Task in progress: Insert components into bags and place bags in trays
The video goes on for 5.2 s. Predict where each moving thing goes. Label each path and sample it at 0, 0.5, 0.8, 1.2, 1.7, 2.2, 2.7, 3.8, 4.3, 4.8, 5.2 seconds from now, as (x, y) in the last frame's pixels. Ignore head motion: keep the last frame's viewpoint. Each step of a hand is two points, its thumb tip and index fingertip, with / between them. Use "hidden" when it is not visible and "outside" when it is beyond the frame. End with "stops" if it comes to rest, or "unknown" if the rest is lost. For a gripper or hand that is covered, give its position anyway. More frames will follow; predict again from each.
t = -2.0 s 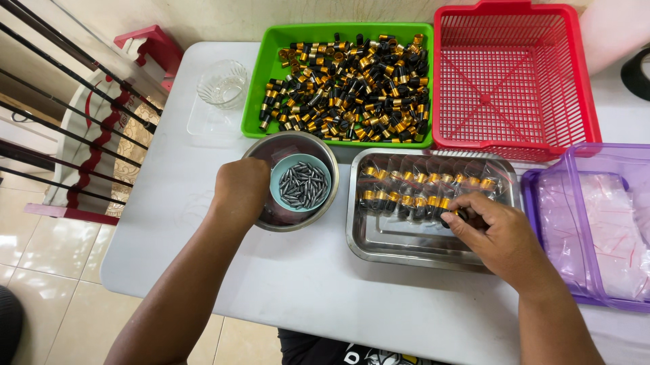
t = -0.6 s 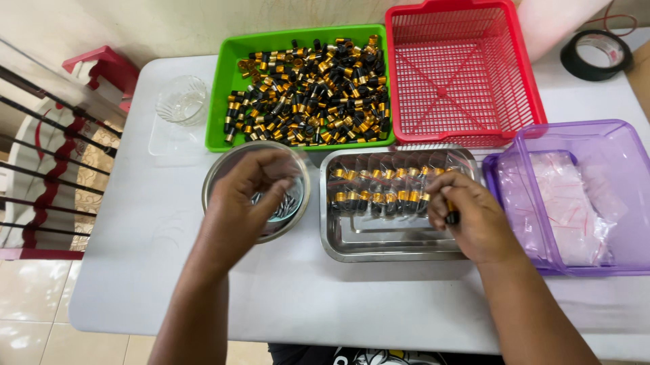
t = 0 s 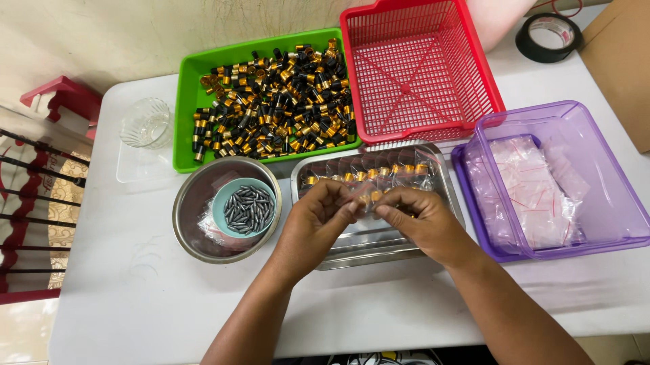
black and gold cylindrical cap: (415, 199) (410, 190) (425, 188) (430, 200) (379, 234) (363, 237) (358, 242) (357, 239) (367, 235) (357, 238) (365, 232)
small clear zip bag: (364, 201) (357, 209) (373, 218) (372, 228) hidden hidden hidden hidden hidden hidden hidden
left hand: (355, 205)/(354, 201) (341, 199)/(340, 194) (361, 218)/(364, 207) (356, 204)/(349, 193) (371, 229)/(378, 244) (352, 226)/(351, 228) (353, 224)/(352, 232) (354, 222)/(353, 236) (357, 230)/(354, 229) (354, 220)/(356, 232) (358, 228)/(354, 230)
right hand: (377, 209)/(371, 213) (382, 208)/(381, 221) (417, 189)/(412, 169) (429, 168)/(414, 171) (381, 255)/(372, 223) (362, 248)/(363, 235) (361, 251)/(363, 239) (359, 249)/(360, 240) (365, 246)/(369, 237) (356, 250)/(361, 236) (365, 240)/(368, 236)

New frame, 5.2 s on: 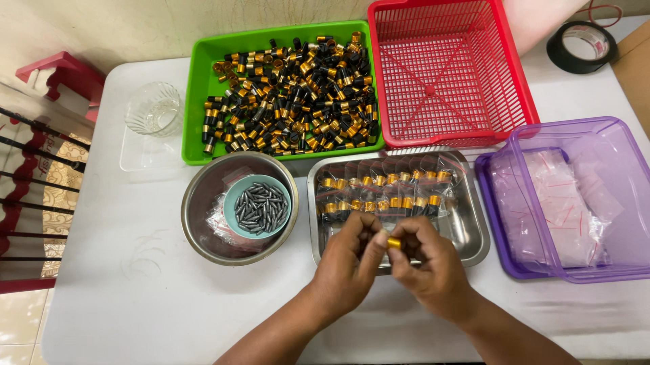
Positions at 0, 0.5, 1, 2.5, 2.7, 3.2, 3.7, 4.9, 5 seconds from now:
black and gold cylindrical cap: (392, 242) (390, 241) (389, 247) (385, 251) (395, 244) (391, 246) (386, 243) (448, 198) (442, 196)
left hand: (386, 238)/(381, 239) (382, 234)/(379, 239) (384, 234)/(379, 241) (379, 229)/(378, 241) (387, 236)/(382, 241) (385, 238)/(380, 244) (381, 230)/(379, 243) (352, 216)/(351, 188) (358, 214)/(356, 180)
right hand: (391, 251)/(393, 246) (389, 255)/(392, 240) (385, 257)/(389, 242) (384, 259)/(386, 242) (392, 257)/(389, 239) (396, 254)/(393, 247) (390, 259)/(388, 236) (447, 203)/(449, 185) (445, 203)/(444, 182)

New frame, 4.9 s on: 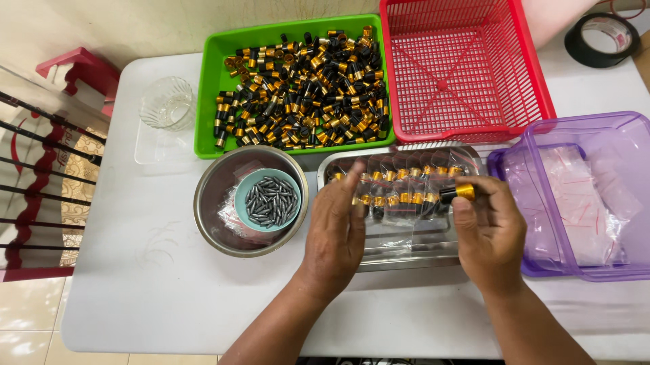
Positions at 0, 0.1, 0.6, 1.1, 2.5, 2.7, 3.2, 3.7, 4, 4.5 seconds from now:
black and gold cylindrical cap: (458, 192) (452, 190) (439, 194) (439, 200) (479, 186) (472, 191) (461, 193) (445, 218) (437, 224) (432, 221)
small clear zip bag: (391, 233) (391, 233) (403, 232) (408, 240) (397, 230) (398, 232) (410, 215) (406, 222) stops
left hand: (361, 209)/(360, 180) (367, 207)/(366, 172) (404, 232)/(406, 223) (408, 241)/(410, 230) (325, 208)/(318, 202) (392, 222)/(377, 201) (400, 219)/(398, 211) (398, 216)/(402, 213) (398, 219)/(403, 213) (397, 214)/(397, 209)
right hand: (457, 197)/(459, 179) (455, 197)/(454, 176) (452, 199)/(438, 177) (455, 202)/(441, 204) (489, 192)/(477, 180) (484, 196)/(466, 183) (479, 190)/(456, 176) (424, 213)/(415, 204) (407, 222)/(400, 218) (411, 215)/(404, 222)

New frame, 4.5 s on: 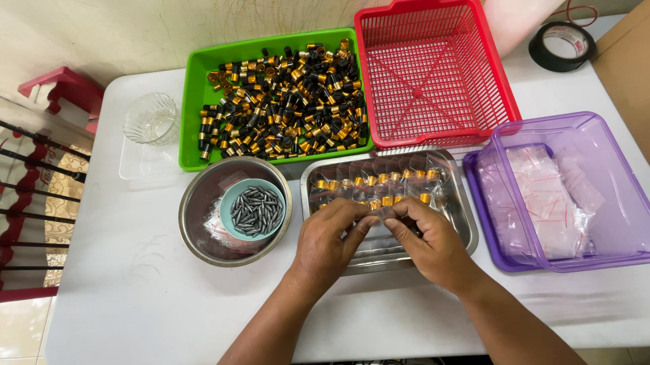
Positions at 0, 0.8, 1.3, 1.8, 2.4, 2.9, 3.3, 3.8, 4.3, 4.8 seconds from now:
black and gold cylindrical cap: (409, 223) (397, 208) (395, 216) (397, 219) (401, 219) (414, 197) (400, 220) (404, 222) (404, 207) (404, 192)
small clear zip bag: (380, 227) (361, 221) (364, 223) (368, 218) (365, 220) (371, 213) (365, 219) (364, 218) (364, 219) (367, 213)
left hand: (376, 217)/(375, 213) (381, 228)/(369, 190) (377, 230)/(371, 195) (375, 224)/(371, 193) (378, 230)/(373, 200) (376, 225)/(372, 201) (376, 226)/(372, 203) (383, 231)/(365, 196) (380, 229)/(368, 200) (379, 227)/(364, 198)
right hand: (389, 218)/(383, 224) (369, 197)/(378, 222) (373, 215)/(368, 218) (372, 216)/(371, 219) (372, 212)/(383, 231) (407, 205)/(395, 192) (371, 223)/(369, 216) (376, 219)/(378, 235) (383, 217)/(364, 215) (407, 195)/(395, 185)

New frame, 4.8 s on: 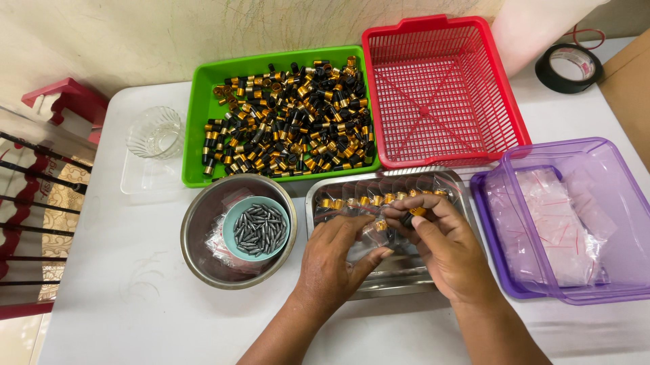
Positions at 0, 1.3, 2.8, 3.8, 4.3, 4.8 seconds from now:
black and gold cylindrical cap: (413, 215) (370, 242) hidden hidden hidden hidden
small clear zip bag: (376, 237) (371, 241) (375, 248) (378, 250) (378, 251) (376, 246)
left hand: (388, 251)/(372, 220) (387, 250)/(376, 225) (375, 237)/(374, 234) (381, 242)/(377, 240) (380, 243)/(376, 241) (371, 239)/(370, 240)
right hand: (416, 218)/(404, 207) (378, 247)/(378, 244) (386, 242)/(383, 232) (385, 244)/(383, 247) (382, 245)/(380, 247) (380, 248)/(374, 248)

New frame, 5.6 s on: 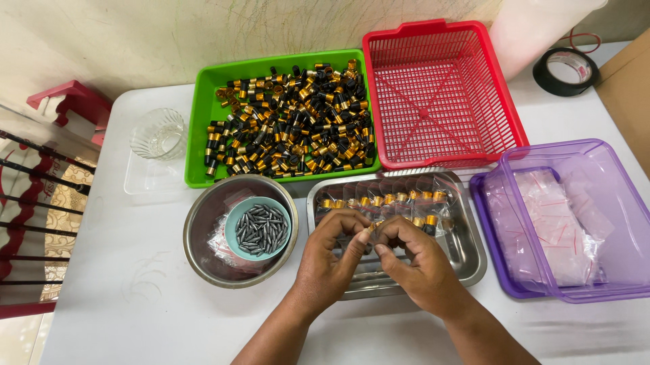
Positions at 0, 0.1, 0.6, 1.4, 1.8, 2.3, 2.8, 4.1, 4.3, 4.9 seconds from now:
black and gold cylindrical cap: hidden hidden hidden (366, 239) (372, 237) (373, 232) (377, 235) (446, 233) (448, 238) hidden
small clear zip bag: (372, 240) (370, 238) (365, 235) (367, 233) (375, 232) (378, 229) (379, 232) (445, 225) (446, 229) (444, 231)
left hand: (367, 233)/(365, 238) (362, 230)/(361, 235) (352, 224)/(351, 229) (377, 240)/(370, 220) (383, 247)/(376, 220) (383, 246)/(374, 218) (384, 249)/(375, 220) (376, 236)/(369, 218) stops
right hand: (378, 247)/(377, 252) (378, 247)/(380, 255) (377, 247)/(380, 255) (385, 236)/(376, 236) (394, 228)/(385, 231) (400, 225)/(391, 228) (399, 226)/(394, 228) (454, 217)/(445, 212) (454, 223)/(445, 217) (451, 240)/(446, 225)

